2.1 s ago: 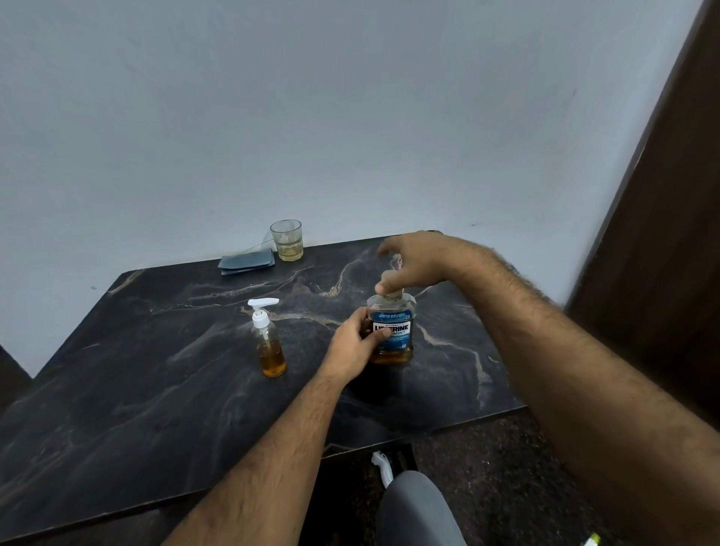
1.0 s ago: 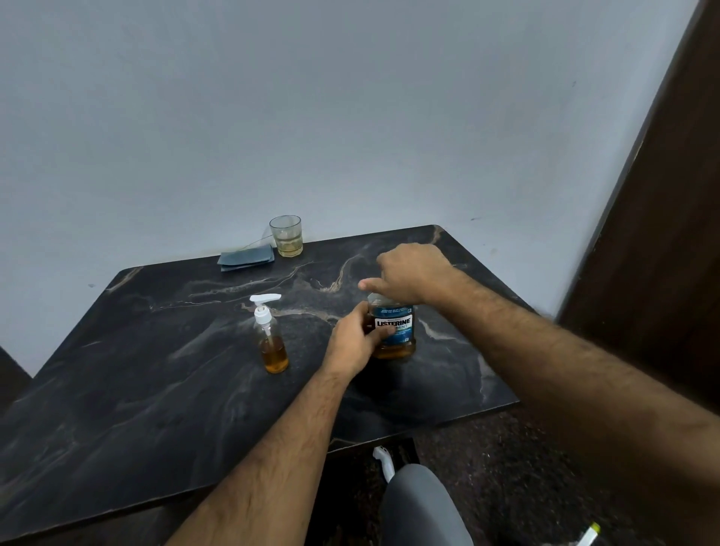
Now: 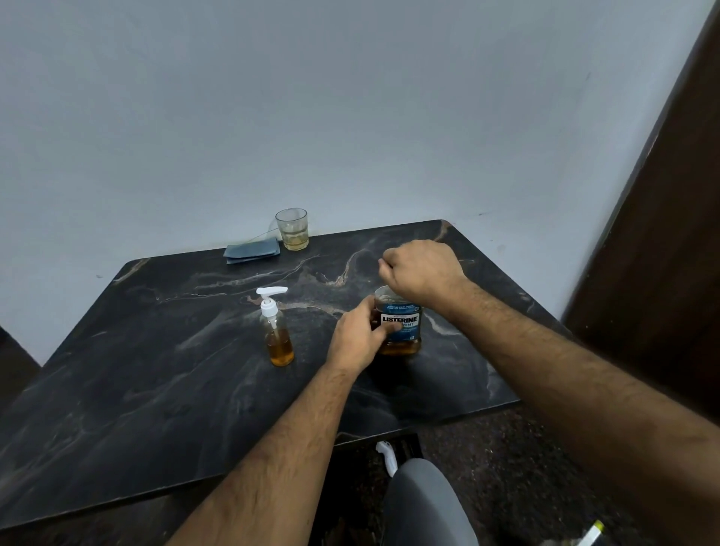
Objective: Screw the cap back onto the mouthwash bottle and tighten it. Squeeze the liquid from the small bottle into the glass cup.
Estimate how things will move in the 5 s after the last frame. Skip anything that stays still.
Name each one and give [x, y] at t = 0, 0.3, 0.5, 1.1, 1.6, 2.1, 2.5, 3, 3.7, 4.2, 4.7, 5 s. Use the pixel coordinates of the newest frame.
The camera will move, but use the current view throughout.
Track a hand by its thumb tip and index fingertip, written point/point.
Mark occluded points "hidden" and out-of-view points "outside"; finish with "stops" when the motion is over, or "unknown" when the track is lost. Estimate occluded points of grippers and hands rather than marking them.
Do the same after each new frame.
Listerine mouthwash bottle: [399, 321] [400, 322] [400, 321] [402, 315] [455, 306] [456, 305] [462, 309] stops
translucent mouthwash cap: hidden hidden hidden [406, 271] [465, 264] stops
small pump bottle: [277, 334] [277, 334] [277, 334] [277, 334] [277, 334] [277, 334] [277, 334] [272, 334] [325, 307] [338, 257] [332, 242] [333, 247]
left hand: [398, 322]/[385, 302] [398, 323]/[385, 306] [398, 324]/[389, 304] [380, 326]/[387, 304] [432, 320]/[444, 295] [414, 330]/[419, 309] [304, 345]/[305, 337] [224, 342]/[224, 334] [260, 318]/[260, 309] [291, 250]/[272, 241] [311, 223]/[276, 216] [311, 230]/[280, 222]
right hand: [381, 253]/[396, 268] [383, 252]/[397, 271] [371, 258]/[399, 274] [407, 336]/[413, 316] [458, 326]/[470, 311] [447, 333]/[461, 328] [355, 343]/[356, 340] [257, 345]/[283, 315] [325, 295]/[321, 278] [329, 250]/[337, 241] [325, 235]/[340, 212] [325, 244]/[339, 206]

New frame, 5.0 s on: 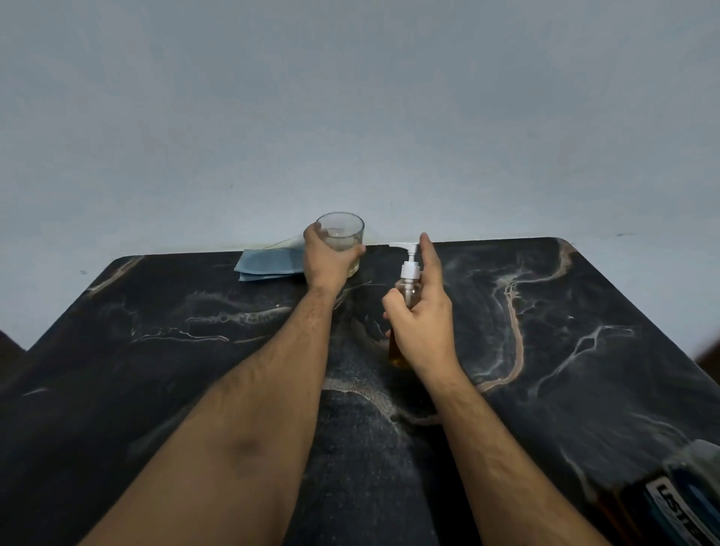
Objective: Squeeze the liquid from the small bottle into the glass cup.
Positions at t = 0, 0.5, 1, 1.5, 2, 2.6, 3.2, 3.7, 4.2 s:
small pump bottle: [406, 306] [445, 428] outside outside outside outside [477, 544] [453, 494] [433, 343]
clear glass cup: [342, 239] [342, 344] [334, 494] [339, 522] [337, 524] [338, 516] [295, 500] [295, 463] [315, 337]
left hand: [364, 245]/[319, 225] [380, 376]/[323, 294] outside/[321, 404] outside/[331, 425] outside/[325, 432] outside/[324, 418] outside/[263, 417] [336, 509]/[264, 395] [346, 358]/[286, 295]
right hand: [390, 292]/[424, 228] [405, 409]/[426, 302] outside/[435, 448] outside/[428, 468] outside/[419, 451] outside/[437, 444] outside/[496, 439] [414, 501]/[450, 439] [402, 339]/[437, 311]

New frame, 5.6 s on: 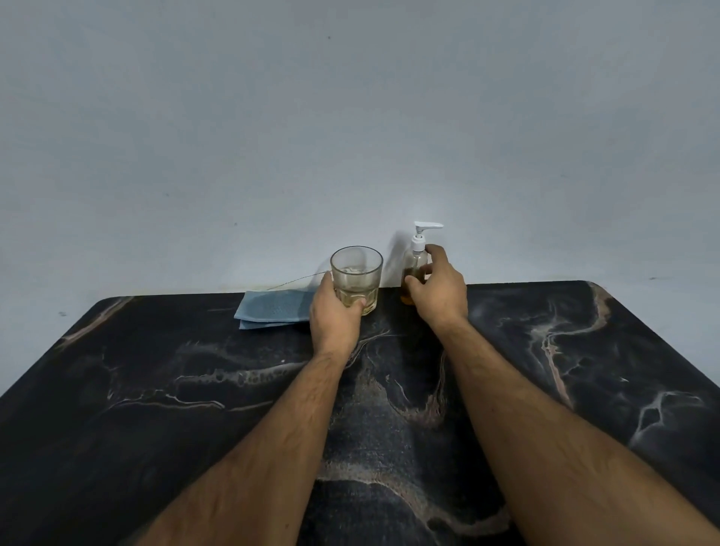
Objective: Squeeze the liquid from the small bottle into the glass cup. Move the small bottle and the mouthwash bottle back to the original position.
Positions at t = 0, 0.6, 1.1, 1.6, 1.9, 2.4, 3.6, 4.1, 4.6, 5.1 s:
Listerine mouthwash bottle: outside outside outside outside outside outside outside [524, 283] [495, 257] [495, 260]
translucent mouthwash cap: outside outside outside outside outside outside outside [545, 229] [508, 212] [508, 214]
left hand: [365, 301]/[338, 278] [371, 308]/[346, 282] [483, 521]/[469, 471] outside outside outside outside/[657, 467] [503, 309]/[500, 269] [476, 281]/[480, 249] [475, 321]/[462, 279]
right hand: [410, 279]/[422, 252] [418, 295]/[460, 254] [618, 531]/[626, 462] unknown

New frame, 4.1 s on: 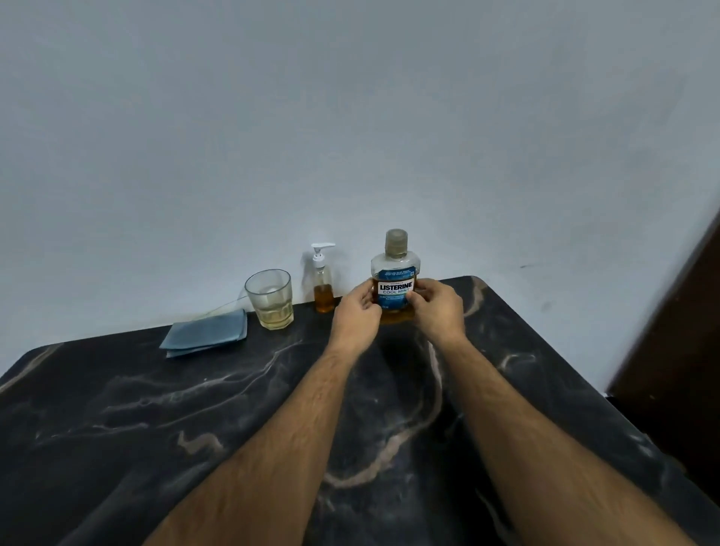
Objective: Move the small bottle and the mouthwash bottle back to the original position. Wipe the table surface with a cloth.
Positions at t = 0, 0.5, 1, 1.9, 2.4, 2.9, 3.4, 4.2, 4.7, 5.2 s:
Listerine mouthwash bottle: [395, 285] [386, 266] stops
translucent mouthwash cap: [396, 242] [385, 229] stops
folded blue cloth: [206, 333] [206, 333] [206, 333] [206, 333] [210, 330] [201, 347] [196, 421] outside outside outside
left hand: [376, 307]/[375, 276] [368, 288]/[371, 261] [361, 321]/[352, 287] [135, 392]/[124, 372] [172, 321]/[160, 332] [174, 361]/[175, 355] [142, 443]/[147, 420] outside outside outside
right hand: [411, 292]/[414, 281] [397, 273]/[399, 266] [406, 290]/[416, 275] [213, 379]/[227, 357] [235, 320]/[254, 327] [227, 345]/[228, 344] [233, 419]/[245, 397] outside outside outside

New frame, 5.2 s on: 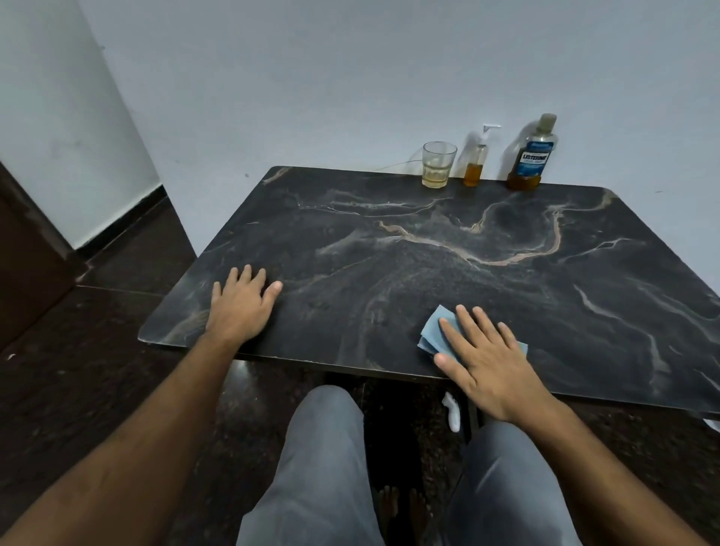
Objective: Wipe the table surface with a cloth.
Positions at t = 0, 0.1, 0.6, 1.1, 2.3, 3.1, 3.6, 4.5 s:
folded blue cloth: [456, 334] [453, 330] [380, 273] [315, 319] [419, 323] [519, 302] [460, 254] [356, 290]
left hand: [275, 282]/[262, 270] [277, 284]/[263, 268] [272, 284]/[264, 266] [264, 283]/[263, 266] [267, 283]/[267, 269] [333, 271]/[323, 256] [309, 259]/[304, 250] [301, 259]/[304, 257]
right hand: [446, 357]/[443, 314] [441, 349]/[441, 310] [360, 282]/[374, 262] [300, 343]/[305, 308] [410, 343]/[410, 309] [507, 311]/[515, 289] [432, 255]/[455, 243] [340, 306]/[349, 277]

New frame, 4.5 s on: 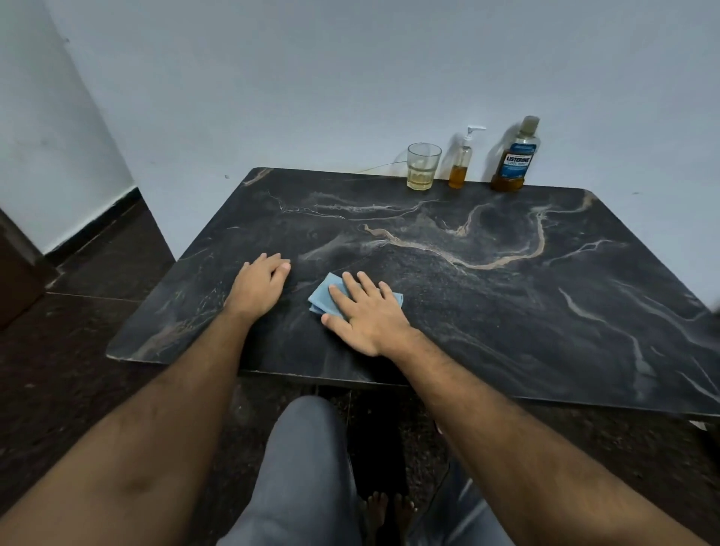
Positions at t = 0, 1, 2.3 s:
folded blue cloth: [341, 297] [418, 345] [380, 201]
left hand: [283, 265]/[286, 262] [385, 283]/[395, 309] [346, 209]/[345, 194]
right hand: [324, 315]/[333, 284] [441, 356]/[425, 361] [407, 209]/[415, 198]

